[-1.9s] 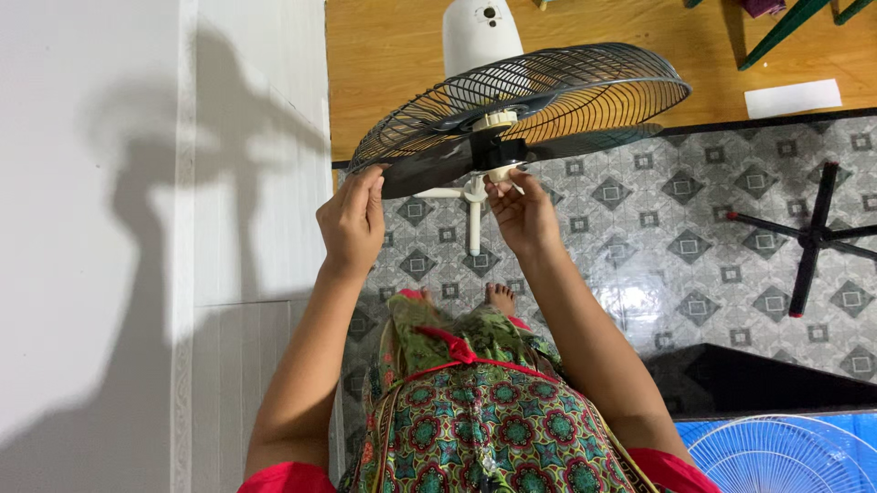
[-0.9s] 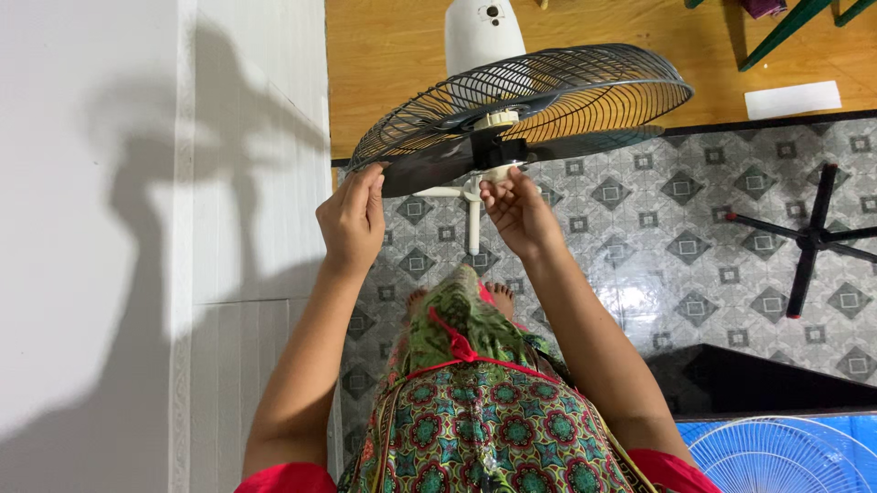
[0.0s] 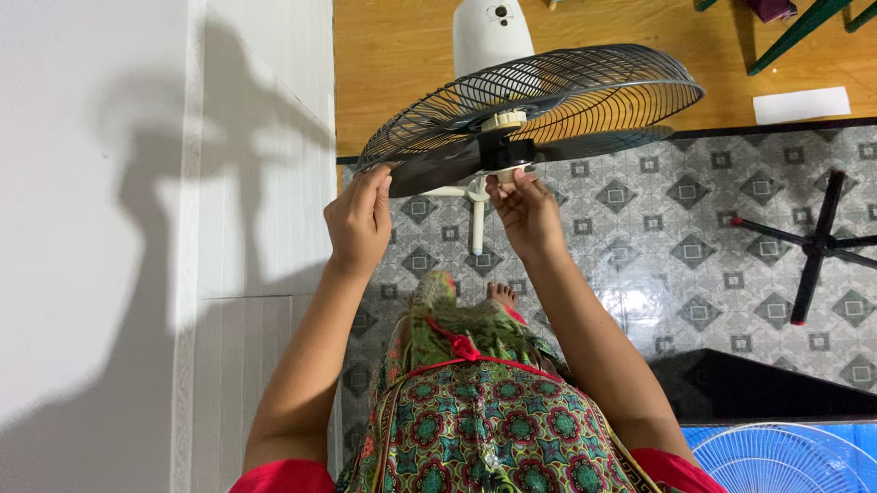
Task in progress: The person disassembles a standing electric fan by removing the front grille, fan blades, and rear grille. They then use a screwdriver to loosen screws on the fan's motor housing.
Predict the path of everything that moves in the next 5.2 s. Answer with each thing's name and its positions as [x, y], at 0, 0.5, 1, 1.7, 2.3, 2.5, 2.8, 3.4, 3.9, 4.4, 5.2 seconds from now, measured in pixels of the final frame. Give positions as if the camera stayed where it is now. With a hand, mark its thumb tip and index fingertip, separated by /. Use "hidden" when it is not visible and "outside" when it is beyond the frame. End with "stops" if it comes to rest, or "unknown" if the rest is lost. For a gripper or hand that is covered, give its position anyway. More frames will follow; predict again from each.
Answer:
black three-blade fan propeller: [507, 151] [505, 149] [505, 146] [504, 148] [508, 146] [508, 146] [509, 142] [503, 142] [493, 165] [499, 147] [500, 152]
left hand: [386, 175]/[389, 166] [385, 176]/[385, 166] [385, 175]/[385, 167] [386, 176]/[386, 168] [389, 178]/[390, 169] [387, 179]/[388, 170] [386, 178]/[385, 169] [397, 171]/[396, 154] [427, 177]/[416, 157] [452, 148]/[446, 133] [418, 145]/[411, 137]
right hand: [522, 172]/[509, 173] [535, 169]/[516, 168] [511, 170]/[530, 166] [522, 169]/[500, 179] [535, 160]/[493, 184] [532, 165]/[522, 168] [509, 170]/[525, 167] [508, 170]/[512, 168] [513, 174]/[519, 174] [518, 163]/[506, 166] [504, 168]/[491, 173]

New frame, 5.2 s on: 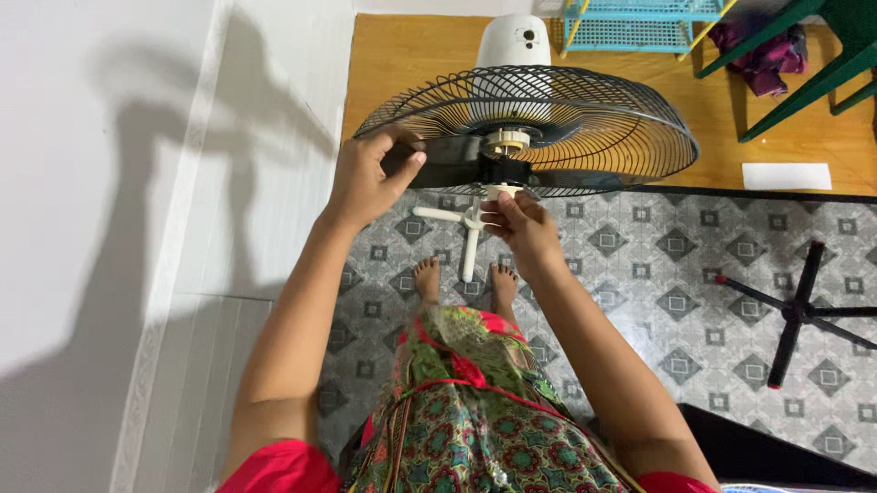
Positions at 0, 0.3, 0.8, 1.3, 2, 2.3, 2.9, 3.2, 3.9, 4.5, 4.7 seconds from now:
white blade cap: [503, 192] [499, 187] [512, 186] [510, 186] [513, 186] [514, 204] hidden hidden [534, 176] [534, 172] [535, 180]
left hand: [423, 155]/[418, 146] [424, 157]/[417, 141] [439, 162]/[429, 151] [437, 162]/[425, 156] [437, 163]/[423, 160] [433, 162]/[422, 156] [413, 167]/[396, 152] [449, 226]/[439, 204] [511, 175]/[503, 156] [493, 179]/[496, 164] [493, 183]/[497, 174]
right hand: [506, 192]/[492, 196] [519, 190]/[485, 195] [512, 184]/[508, 185] [530, 190]/[517, 187] [532, 182]/[503, 182] [532, 201]/[511, 194] [567, 181]/[560, 173] [545, 189]/[554, 170] [516, 186]/[517, 183] [533, 179]/[531, 145] [525, 193]/[526, 162]

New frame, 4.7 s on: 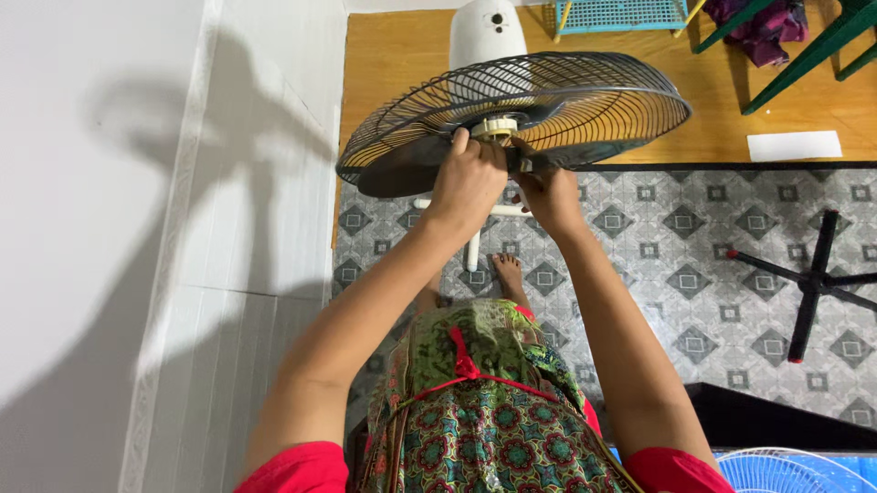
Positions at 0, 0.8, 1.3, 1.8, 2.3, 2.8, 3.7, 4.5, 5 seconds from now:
white blade cap: [526, 164] hidden hidden hidden [519, 198] [527, 174] hidden hidden outside
black three-blade fan propeller: [510, 157] [509, 147] [510, 154] [505, 158] [510, 161] [504, 173] [505, 191] [861, 352] outside
standing fan with black rear grille: [493, 111] [493, 111] [493, 111] [493, 111] [493, 111] [493, 111] [488, 77] [508, 97] [506, 80]
left hand: [483, 169]/[486, 159] [503, 170]/[487, 140] [499, 173]/[489, 141] [493, 176]/[483, 151] [488, 176]/[486, 181] [486, 182]/[484, 171] [456, 125]/[479, 90] [478, 152]/[485, 99] [481, 129]/[476, 83]
right hand: [518, 179]/[516, 147] [500, 168]/[520, 137] [513, 163]/[526, 145] [502, 169]/[519, 149] [511, 185]/[511, 159] [521, 180]/[525, 159] [517, 201]/[526, 180] [753, 325]/[774, 293] outside

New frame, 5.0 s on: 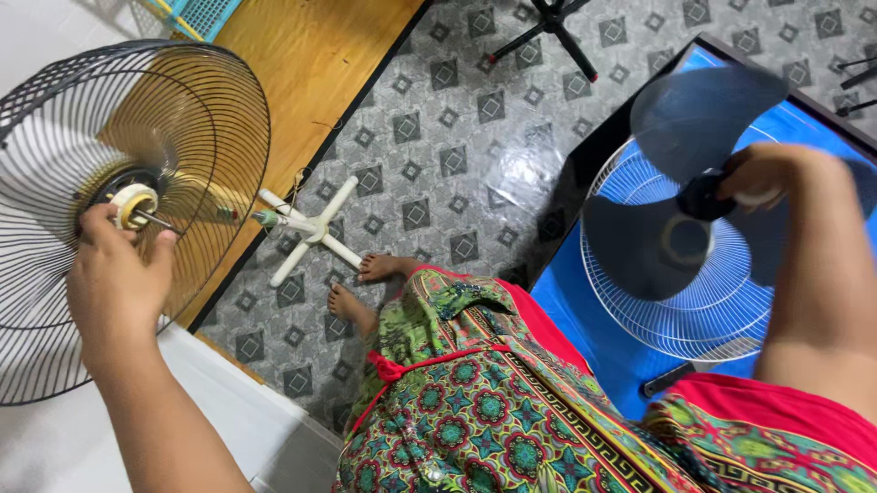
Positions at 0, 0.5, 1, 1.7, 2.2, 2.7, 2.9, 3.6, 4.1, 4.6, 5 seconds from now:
white blade cap: [754, 199] [673, 210] hidden hidden hidden hidden hidden hidden hidden hidden hidden
black three-blade fan propeller: [704, 197] [723, 232] [510, 246] stops
cream grille lock nut: [133, 207] [133, 207] [133, 207] [133, 207] [122, 228] [121, 216] [126, 212] [126, 224] [123, 226] [117, 227] [112, 232]
standing fan with black rear grille: [116, 197] [97, 203] [123, 206] [60, 241] [56, 249] [54, 238] [52, 237] [62, 240] stops
left hand: [167, 239]/[110, 220] [138, 246]/[86, 239] [171, 250]/[129, 223] [114, 318]/[71, 312] outside outside outside outside outside outside outside
right hand: [721, 196]/[724, 195] [669, 199]/[684, 188] [635, 158]/[660, 151] [201, 230]/[205, 192] [130, 232]/[171, 219] [139, 219]/[157, 214] [145, 217]/[177, 207] [147, 193]/[173, 208] [164, 176]/[167, 220] [160, 176]/[174, 223] [154, 180]/[170, 231]

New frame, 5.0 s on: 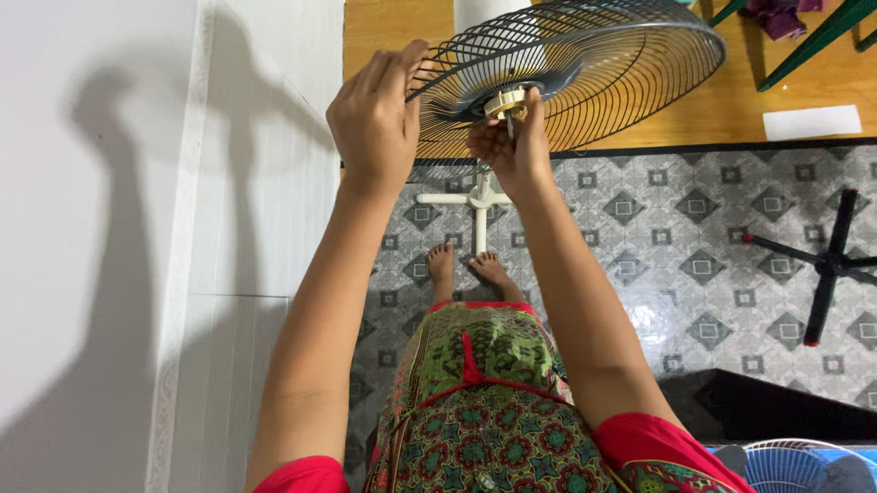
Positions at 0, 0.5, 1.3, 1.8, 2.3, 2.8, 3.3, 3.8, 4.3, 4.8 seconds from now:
cream grille lock nut: [506, 103] [502, 111] [499, 107] [505, 106] [501, 107] [488, 114] [498, 112] [498, 104] [492, 108] [479, 113]
standing fan with black rear grille: [504, 85] [488, 93] stops
left hand: [414, 81]/[419, 43] [447, 174]/[425, 147] [471, 117]/[492, 116] [474, 119]/[498, 120] [467, 118]/[498, 120] [467, 126]/[504, 118] [483, 117]/[486, 141] [499, 99]/[478, 140] [483, 106]/[482, 139] [453, 132]/[493, 118]
right hand: [538, 92]/[489, 123] [619, 116]/[605, 115] [499, 101]/[490, 119] [488, 111]/[499, 123] [477, 113]/[511, 122] [462, 125]/[514, 123] [518, 106]/[491, 121] [513, 99]/[484, 115] [496, 100]/[484, 116] [455, 130]/[510, 127]

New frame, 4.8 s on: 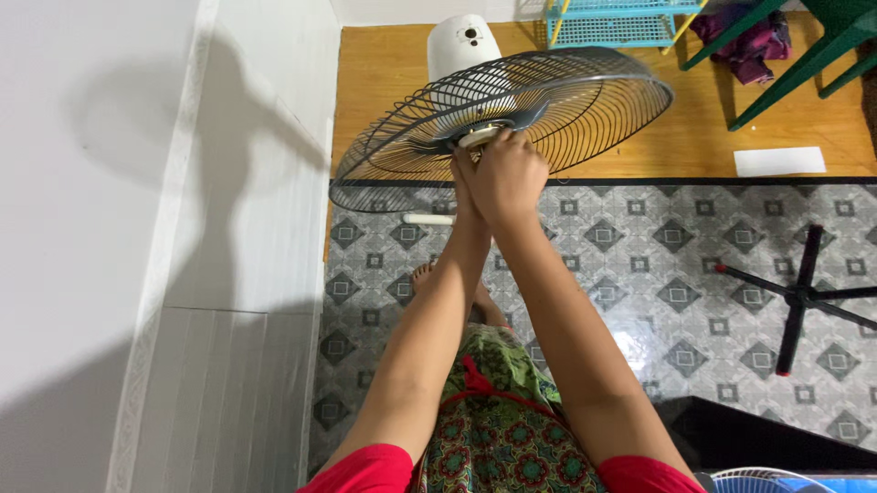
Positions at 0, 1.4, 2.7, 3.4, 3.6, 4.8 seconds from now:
left hand: [455, 154]/[493, 142] [460, 153]/[487, 157] [472, 134]/[490, 150] [482, 134]/[489, 142] [478, 131]/[497, 148] [458, 145]/[472, 149]
right hand: [457, 151]/[509, 151] [475, 143]/[502, 148] [529, 158]/[530, 135] [518, 167]/[519, 138] [511, 163]/[522, 128] [498, 166]/[498, 142]

